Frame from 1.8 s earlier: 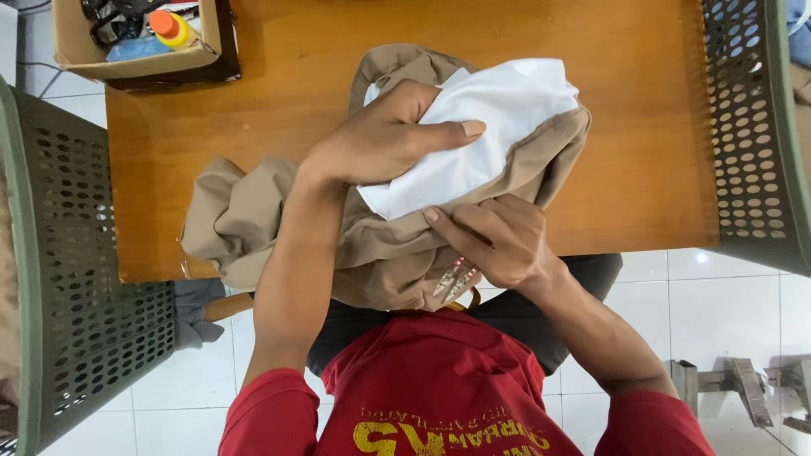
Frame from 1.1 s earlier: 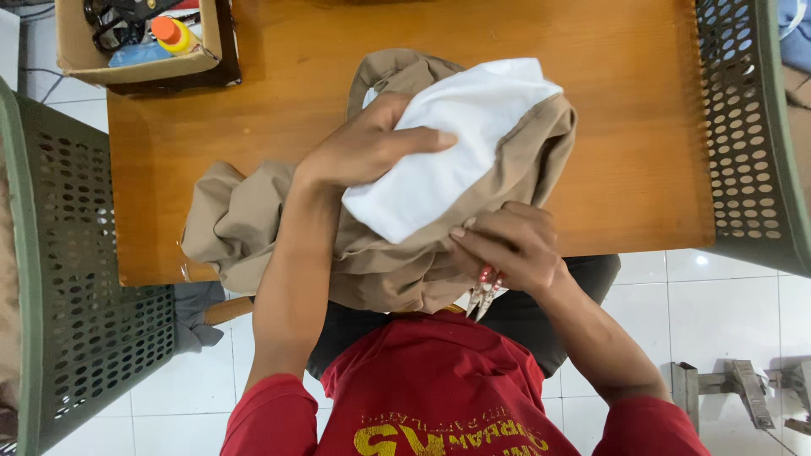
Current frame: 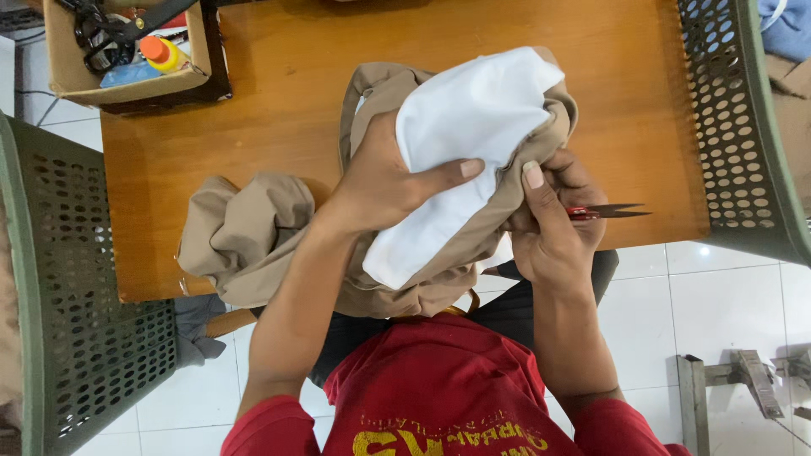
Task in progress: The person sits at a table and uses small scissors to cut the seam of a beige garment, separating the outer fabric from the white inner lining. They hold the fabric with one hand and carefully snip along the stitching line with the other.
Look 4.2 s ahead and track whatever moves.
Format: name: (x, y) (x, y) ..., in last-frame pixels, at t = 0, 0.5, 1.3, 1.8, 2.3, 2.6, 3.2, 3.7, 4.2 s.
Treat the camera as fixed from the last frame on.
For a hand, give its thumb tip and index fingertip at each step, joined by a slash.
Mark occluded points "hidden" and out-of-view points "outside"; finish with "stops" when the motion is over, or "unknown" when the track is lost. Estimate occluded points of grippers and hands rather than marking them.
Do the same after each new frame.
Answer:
beige garment with white lining: (428, 155) (433, 168) (432, 175) (430, 174) (429, 181) stops
small red thread snips: (596, 212) (592, 202) (559, 219) (536, 236) (543, 260) (548, 260) (562, 260) stops
left hand: (479, 164)/(477, 111) (486, 184)/(483, 145) (472, 185)/(467, 142) (467, 184)/(457, 145) (480, 197)/(458, 158) (475, 200)/(455, 166) (484, 198)/(467, 170) (484, 201)/(466, 170) (476, 196)/(458, 165)
right hand: (533, 169)/(529, 171) (544, 172)/(531, 159) (515, 177)/(517, 168) (514, 186)/(512, 184) (501, 206)/(512, 197) (519, 205)/(511, 206) (533, 200)/(527, 196) (525, 206)/(523, 206) (539, 206)/(528, 204)

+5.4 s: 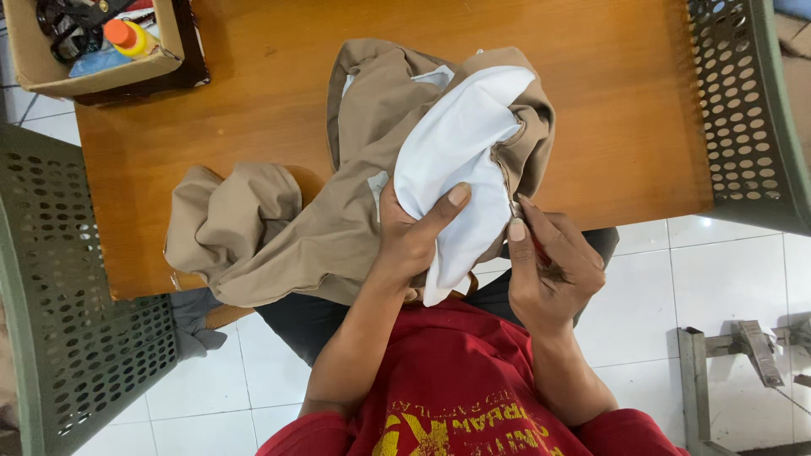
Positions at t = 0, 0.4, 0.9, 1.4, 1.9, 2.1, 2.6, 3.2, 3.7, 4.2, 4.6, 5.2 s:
beige garment with white lining: (416, 172) (415, 172) (414, 172) (415, 172) (414, 173) (415, 173) (424, 178) (419, 176) (434, 182) (437, 178) (445, 171) (450, 166)
small red thread snips: (532, 237) (531, 235) (532, 237) (531, 236) (536, 239) (544, 231) (547, 250) (553, 268) (565, 246) (562, 240) (575, 236) (576, 244)
left hand: (470, 185)/(449, 152) (468, 187)/(448, 153) (468, 187)/(449, 152) (469, 189)/(450, 152) (467, 188)/(449, 152) (466, 189)/(448, 154) (478, 204)/(465, 163) (483, 203)/(457, 159) (492, 212)/(470, 169) (505, 210)/(483, 165) (512, 191)/(482, 155) (522, 165)/(469, 103)
right hand: (519, 218)/(520, 198) (520, 218)/(523, 197) (520, 216)/(521, 198) (518, 219)/(520, 199) (521, 216)/(524, 198) (533, 223)/(539, 191) (514, 209)/(521, 201) (502, 257)/(522, 253) (515, 204)/(523, 198) (540, 195)/(532, 195) (551, 192)/(547, 191) (562, 198)/(555, 195)

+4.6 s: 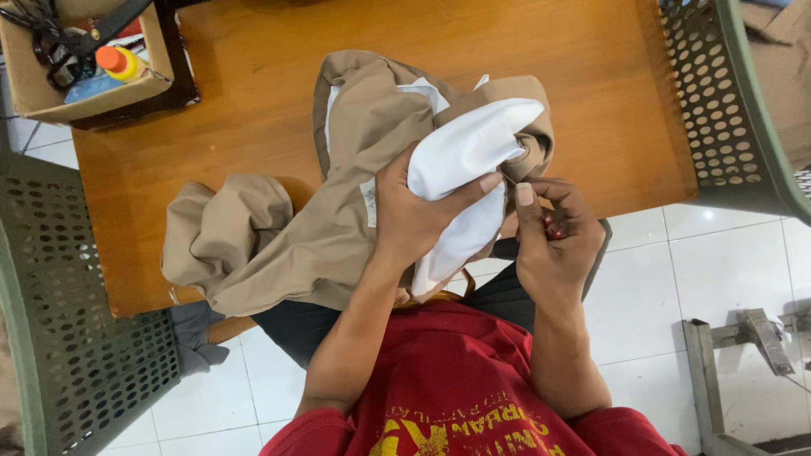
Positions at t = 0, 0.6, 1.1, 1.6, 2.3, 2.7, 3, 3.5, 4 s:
beige garment with white lining: (424, 171) (427, 165) (437, 211) (443, 189) (445, 219) (450, 227) (451, 234) (445, 234) (444, 227)
small red thread snips: (554, 227) (555, 234) (562, 212) (557, 201) (585, 154) (597, 188) (582, 206) (558, 197) hidden
left hand: (489, 186)/(459, 154) (493, 160)/(441, 103) (470, 161)/(507, 81) (526, 143)/(530, 135) (525, 166)/(523, 145) (512, 157)/(498, 152) (510, 163)/(500, 161) (486, 188)/(484, 182) (485, 176)/(482, 173)
right hand: (528, 185)/(525, 185) (538, 190)/(531, 188) (544, 169)/(541, 170) (517, 169)/(552, 152) (546, 168)/(553, 161) (551, 186)/(546, 140) (533, 162)/(530, 166) (499, 173)/(500, 181) (546, 211)/(540, 173)

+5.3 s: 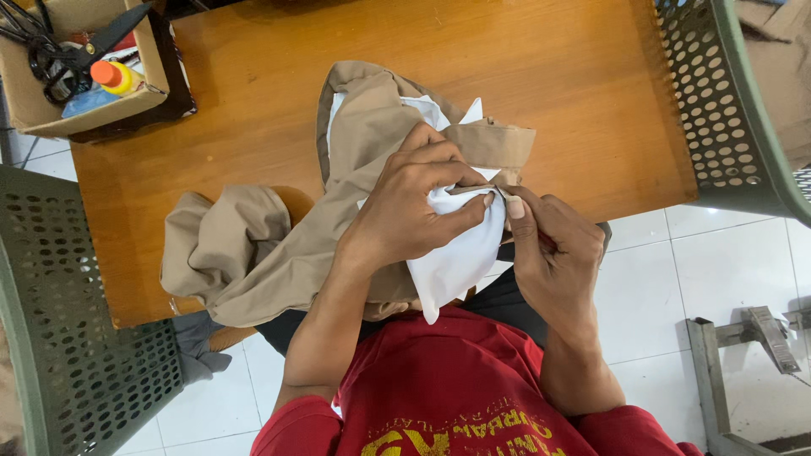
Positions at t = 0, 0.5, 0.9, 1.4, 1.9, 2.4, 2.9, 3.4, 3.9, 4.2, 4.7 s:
beige garment with white lining: (441, 203) (435, 209) (432, 212) (427, 199) (434, 242) (425, 199) (435, 229) (435, 201) (439, 226) (444, 210) (434, 182)
small red thread snips: (537, 232) (553, 215) (534, 186) (540, 297) (534, 238) (553, 235) (556, 238) (558, 252) (532, 263) (544, 251) (572, 239)
left hand: (489, 199)/(487, 190) (482, 204)/(484, 192) (477, 208)/(482, 195) (474, 195)/(475, 185) (468, 202)/(484, 191) (470, 212)/(473, 147) (469, 181)/(426, 158) (427, 151)/(427, 158) (475, 171)/(467, 126) (463, 153)/(463, 119) (488, 196)/(463, 148)
right hand: (519, 200)/(504, 206) (524, 199)/(519, 196) (484, 168)/(485, 179) (512, 323)/(516, 311) (471, 224)/(502, 200) (499, 208)/(497, 230) (500, 210)/(507, 215) (511, 221)/(513, 227) (493, 223)/(497, 229) (505, 218)/(505, 219) (512, 212)/(512, 203)

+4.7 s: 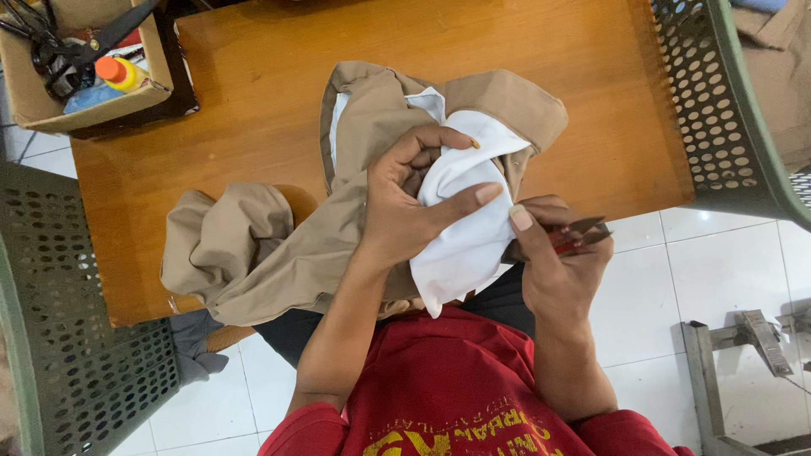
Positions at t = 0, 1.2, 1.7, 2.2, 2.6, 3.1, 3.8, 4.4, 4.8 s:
beige garment with white lining: (438, 180) (427, 152) (428, 151) (425, 147) (423, 179) stops
small red thread snips: (574, 237) (559, 235) (550, 235) (552, 229) (535, 222) (525, 235) (515, 217) stops
left hand: (493, 194)/(468, 146) (466, 160)/(441, 111) (465, 159)/(442, 107) (462, 151)/(439, 102) (477, 201)/(435, 115) (474, 181)/(446, 121) (477, 181)/(451, 120) stops
right hand: (515, 210)/(515, 201) (504, 202)/(507, 195) (522, 194)/(512, 199) (523, 190)/(513, 193) (505, 192)/(504, 197) (521, 221)/(529, 195) (517, 214)/(520, 201) stops

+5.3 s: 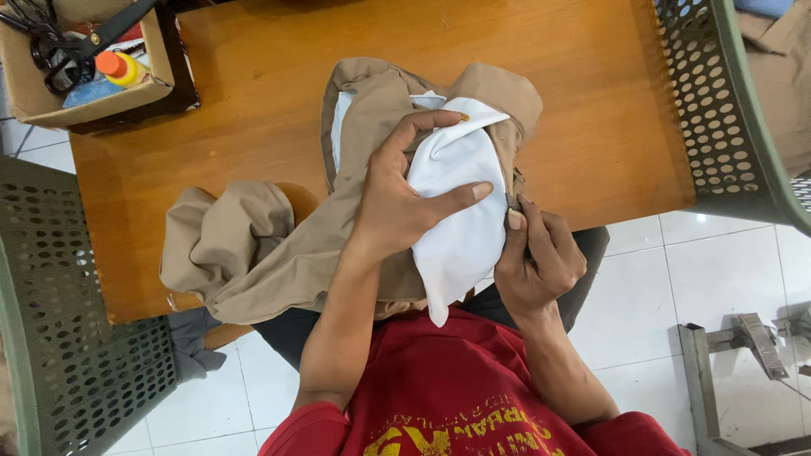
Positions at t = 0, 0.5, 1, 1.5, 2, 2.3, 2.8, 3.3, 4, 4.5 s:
beige garment with white lining: (428, 176) (432, 185) (430, 197) (431, 203) (436, 230) (446, 205) (437, 180) (441, 186) (452, 214) (448, 198)
small red thread snips: (520, 212) (544, 225) (550, 206) (539, 215) (524, 233) (529, 239) (519, 254) (564, 250) (560, 240) (547, 233)
left hand: (485, 186)/(459, 125) (491, 202)/(466, 136) (480, 215)/(463, 148) (475, 221)/(466, 145) (474, 182)/(459, 143) (449, 132)/(449, 147) (485, 194)/(419, 158) (479, 186)/(436, 170) (503, 203)/(464, 198) (469, 200)/(473, 167)
right hand: (522, 212)/(524, 199) (490, 202)/(516, 191) (510, 189)/(504, 203) (496, 195)/(498, 186) (489, 203)/(484, 208) (494, 203)/(487, 205) (487, 213)/(489, 219) (533, 209)/(526, 208) (519, 192)/(517, 195) (524, 189)/(518, 191)

